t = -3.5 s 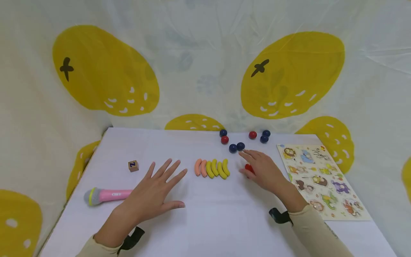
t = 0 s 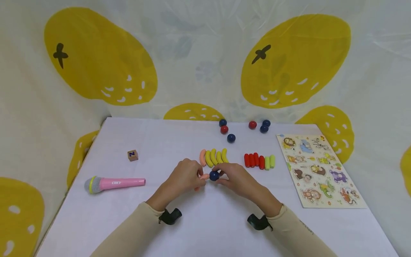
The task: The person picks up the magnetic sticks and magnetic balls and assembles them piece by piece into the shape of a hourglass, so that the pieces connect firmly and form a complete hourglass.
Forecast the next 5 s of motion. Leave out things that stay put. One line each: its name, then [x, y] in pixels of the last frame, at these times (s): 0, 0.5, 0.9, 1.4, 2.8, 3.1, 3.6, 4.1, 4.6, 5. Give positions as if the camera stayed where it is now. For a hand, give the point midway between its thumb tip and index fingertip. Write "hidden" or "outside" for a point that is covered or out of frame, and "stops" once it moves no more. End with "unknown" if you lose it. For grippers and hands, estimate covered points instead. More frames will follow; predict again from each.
dark blue magnetic ball: [214, 176] [209, 182] [206, 186] [207, 184] [193, 185] [192, 185] [197, 179] [199, 179] [197, 186] [197, 187]
pink curved magnetic stick: [200, 180] [196, 190] [193, 195] [195, 196] [182, 199] [181, 199] [187, 194] [190, 194] [190, 201] [190, 203]
yellow curved magnetic stick: [224, 156] [224, 156] [224, 156] [224, 156] [225, 160] [231, 162] [225, 172] [213, 175] [210, 180] [208, 179]
left hand: [207, 181] [204, 188] [202, 190] [209, 190] [196, 188] [196, 187] [199, 181] [202, 182] [200, 188] [202, 184]
right hand: [218, 179] [213, 185] [209, 189] [210, 187] [231, 158] [240, 162] [234, 176] [220, 180] [218, 183] [215, 182]

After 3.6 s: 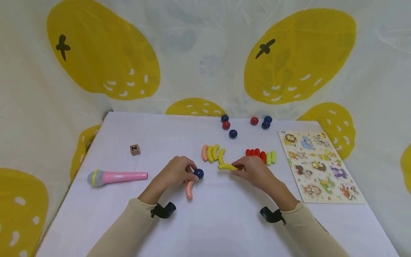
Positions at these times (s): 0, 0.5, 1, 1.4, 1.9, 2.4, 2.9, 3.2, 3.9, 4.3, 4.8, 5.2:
dark blue magnetic ball: [199, 173] [201, 173] [199, 180] [199, 182] [196, 186] [189, 189] [185, 189] [185, 189] [187, 185] [188, 186] [188, 187] [187, 191]
pink curved magnetic stick: [189, 188] [193, 188] [192, 195] [192, 197] [194, 202] [187, 206] [185, 206] [185, 205] [186, 202] [187, 203] [187, 204] [187, 208]
yellow curved magnetic stick: [227, 167] [215, 170] [212, 175] [210, 174] [208, 174] [198, 175] [196, 175] [195, 175] [197, 171] [197, 173] stops
dark blue magnetic ball: [233, 133] [233, 133] [233, 133] [233, 133] [233, 133] [233, 133] [233, 134] [235, 140] [222, 171] [210, 173] stops
right hand: [235, 171] [221, 176] [220, 178] [217, 177] [213, 176] [233, 153] [236, 136] [237, 141] [225, 173] [213, 177] stops

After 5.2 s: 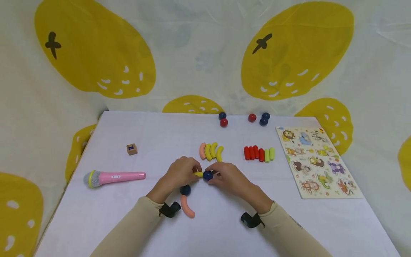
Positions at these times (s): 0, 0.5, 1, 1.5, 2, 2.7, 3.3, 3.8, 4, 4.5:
dark blue magnetic ball: [186, 190] [182, 192] [180, 192] [182, 190] [188, 190] [187, 190] [187, 199] [186, 208] stops
pink curved magnetic stick: [186, 207] [184, 209] [184, 208] [188, 205] [196, 205] [196, 205] [198, 212] [200, 219] stops
yellow curved magnetic stick: [196, 174] [190, 175] [187, 174] [186, 172] [190, 174] [189, 173] [183, 187] [181, 193] [180, 194] [177, 195]
dark blue magnetic ball: [207, 175] [201, 174] [198, 172] [197, 168] [201, 169] [200, 167] [195, 172] [191, 180] [189, 181] [183, 181]
yellow curved magnetic stick: [219, 153] [218, 156] [219, 157] [226, 165] [213, 166] [213, 166] [208, 169] [203, 172] [201, 171] [195, 170]
left hand: [204, 177] [198, 177] [195, 175] [195, 172] [199, 173] [198, 172] [203, 172] [201, 175] [199, 175] [194, 173]
right hand: [212, 178] [221, 160] [224, 156] [232, 169] [219, 170] [219, 171] [215, 172] [210, 175] [212, 170] [230, 132]

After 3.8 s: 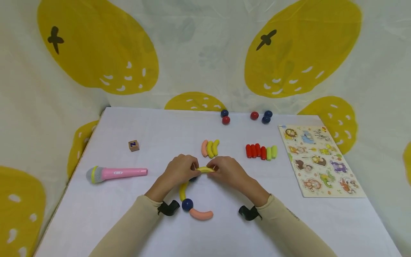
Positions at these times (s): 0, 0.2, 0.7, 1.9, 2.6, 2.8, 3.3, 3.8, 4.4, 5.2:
dark blue magnetic ball: [187, 205] [188, 205] [187, 206] [186, 204] [192, 204] [192, 204] [191, 203] [191, 203] [203, 199] [211, 195]
pink curved magnetic stick: [201, 216] [201, 215] [202, 213] [201, 210] [206, 211] [207, 211] [206, 210] [205, 210] [215, 197] [218, 182]
yellow curved magnetic stick: [182, 191] [182, 191] [178, 192] [177, 191] [184, 190] [184, 190] [183, 189] [183, 189] [189, 192] [195, 193]
dark blue magnetic ball: [193, 178] [191, 178] [186, 179] [184, 177] [192, 176] [192, 176] [190, 176] [190, 176] [188, 177] [188, 179]
yellow curved magnetic stick: [205, 169] [202, 169] [197, 168] [195, 166] [204, 165] [203, 165] [201, 166] [201, 165] [199, 165] [196, 165]
red magnetic ball: [226, 121] [226, 121] [226, 121] [230, 148] [217, 170] [216, 169] [214, 170] [214, 169] [211, 167] [208, 164]
left hand: [203, 173] [200, 173] [196, 171] [195, 169] [202, 169] [202, 169] [200, 169] [200, 168] stops
right hand: [212, 173] [213, 167] [232, 130] [234, 151] [219, 173] [218, 173] [220, 179] [209, 213] [220, 198] [226, 181]

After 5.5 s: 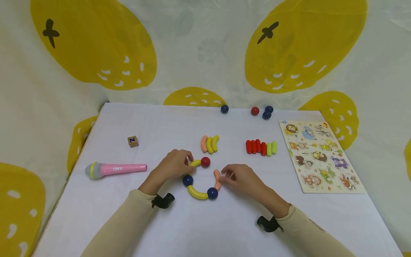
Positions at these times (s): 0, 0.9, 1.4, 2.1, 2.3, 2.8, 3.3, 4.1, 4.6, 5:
dark blue magnetic ball: [213, 193] [221, 186] [221, 184] [221, 187] [218, 190] [217, 190] [217, 190] [212, 189] [208, 191] [208, 191]
pink curved magnetic stick: [218, 179] [217, 169] [217, 168] [217, 171] [217, 174] [218, 175] [218, 175] [219, 176] [220, 181] [220, 180]
yellow curved magnetic stick: [196, 194] [207, 194] [207, 193] [208, 196] [203, 196] [202, 196] [202, 196] [196, 188] [194, 185] [194, 185]
dark blue magnetic ball: [188, 181] [194, 186] [194, 186] [194, 189] [190, 186] [191, 184] [190, 184] [191, 172] [192, 169] [193, 169]
yellow curved magnetic stick: [194, 164] [195, 167] [195, 167] [195, 170] [196, 169] [196, 167] [196, 167] [201, 161] [205, 161] [205, 161]
red magnetic ball: [205, 162] [206, 162] [205, 161] [205, 165] [207, 165] [208, 165] [208, 165] [213, 163] [217, 167] [217, 167]
short light green magnetic stick: [274, 148] [274, 148] [274, 148] [274, 148] [274, 148] [274, 148] [275, 146] [278, 144] [234, 151] [220, 162]
left hand: [198, 167] [201, 168] [201, 168] [201, 171] [202, 169] [199, 171] [192, 182] [197, 175] [199, 171] [199, 171]
right hand: [224, 178] [220, 170] [221, 169] [219, 172] [220, 175] [252, 154] [279, 143] [282, 144] [238, 151] [222, 165]

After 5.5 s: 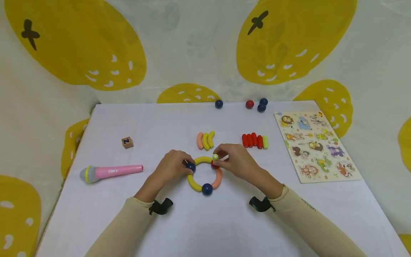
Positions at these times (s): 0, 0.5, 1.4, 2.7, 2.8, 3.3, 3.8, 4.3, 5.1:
dark blue magnetic ball: [207, 189] [207, 189] [214, 183] [215, 178] [215, 178] [215, 178] [218, 168] [217, 165] [217, 164]
pink curved magnetic stick: [218, 178] [218, 178] [216, 168] [210, 160] [210, 160] [211, 161] [206, 160] stops
yellow curved magnetic stick: [193, 184] [193, 184] [200, 188] [203, 186] [203, 186] [203, 186] [219, 182] [221, 179] [220, 178]
dark blue magnetic ball: [191, 168] [191, 168] [188, 176] [189, 178] [189, 178] [190, 179] [206, 190] stops
yellow curved magnetic stick: [202, 159] [202, 159] [194, 161] [191, 161] [191, 161] [189, 165] [193, 182] stops
red magnetic ball: [215, 165] [215, 165] [206, 159] [200, 157] [200, 157] [202, 157] [195, 166] stops
short light green magnetic stick: [215, 158] [216, 159] [204, 153] [199, 153] [199, 153] [199, 153] [194, 161] stops
short light green magnetic stick: [265, 142] [266, 142] [266, 141] [215, 170] [216, 170] [216, 170] [218, 162] [218, 159] [218, 159]
left hand: [197, 169] [197, 170] [195, 180] [196, 181] [196, 178] [205, 156] [199, 167] stops
right hand: [217, 161] [254, 145] [270, 142] [217, 172] [218, 172] [219, 175] [221, 166] [222, 163] [264, 138]

